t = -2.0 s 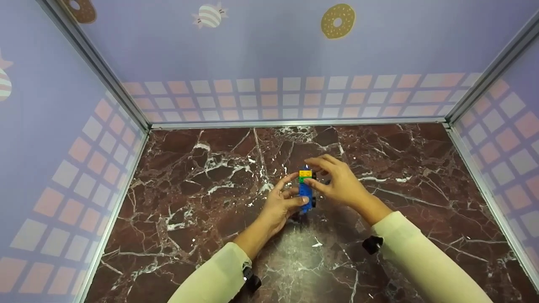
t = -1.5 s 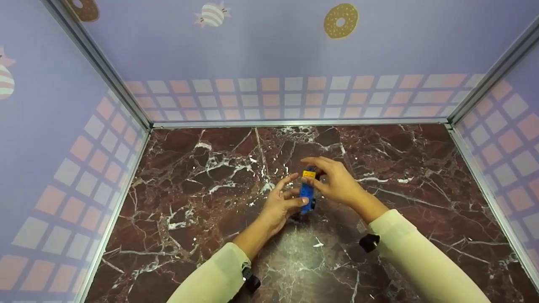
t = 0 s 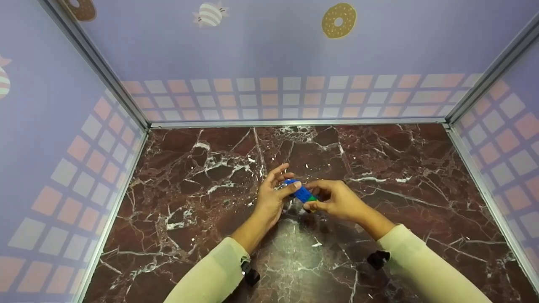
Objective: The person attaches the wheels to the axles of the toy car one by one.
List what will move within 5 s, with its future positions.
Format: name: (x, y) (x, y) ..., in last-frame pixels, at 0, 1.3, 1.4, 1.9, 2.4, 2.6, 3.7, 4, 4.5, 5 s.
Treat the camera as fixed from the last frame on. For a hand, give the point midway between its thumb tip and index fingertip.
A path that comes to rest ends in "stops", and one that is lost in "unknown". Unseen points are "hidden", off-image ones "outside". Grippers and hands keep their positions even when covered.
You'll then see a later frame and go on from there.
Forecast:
right hand: (301, 195) (305, 188) (305, 189) (310, 185) (330, 182) (336, 183) (336, 180) (335, 181) (337, 181) (340, 181)

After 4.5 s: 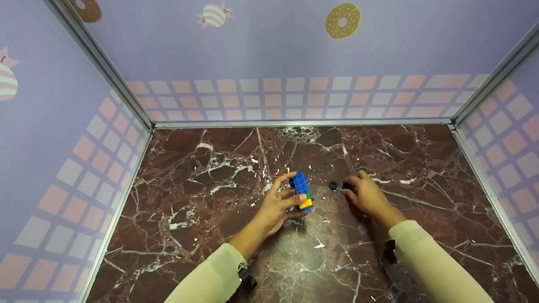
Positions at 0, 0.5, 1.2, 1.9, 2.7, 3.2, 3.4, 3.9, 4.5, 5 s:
small black toy wheel: (346, 185) (348, 185) (342, 181) (325, 180) (316, 178) stops
right hand: (340, 183) (343, 182) (336, 179) (319, 177) (310, 176) stops

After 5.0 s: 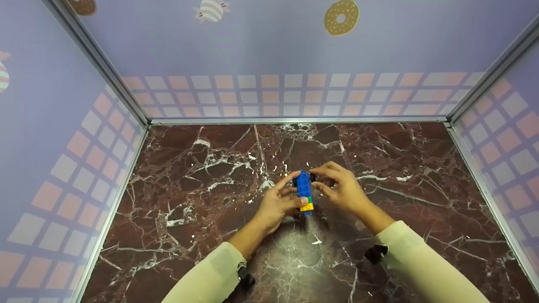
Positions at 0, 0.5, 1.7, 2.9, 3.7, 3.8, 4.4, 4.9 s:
right hand: (308, 175) (307, 176) (307, 179) (316, 181) (329, 181) stops

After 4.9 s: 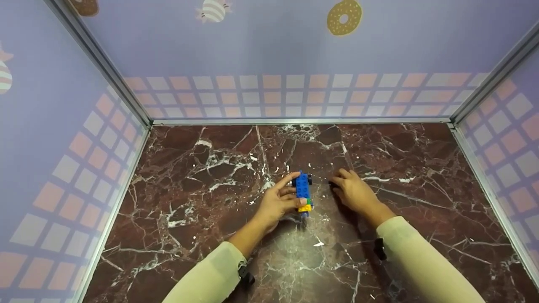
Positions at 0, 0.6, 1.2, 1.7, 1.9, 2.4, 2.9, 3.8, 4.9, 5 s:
small black toy wheel: (334, 184) (336, 184) (338, 185) (337, 185) (334, 185) (329, 188) (323, 191) (316, 197) stops
right hand: (329, 181) (332, 180) (333, 181) (331, 181) (329, 182) (323, 186) (318, 189) (311, 196) stops

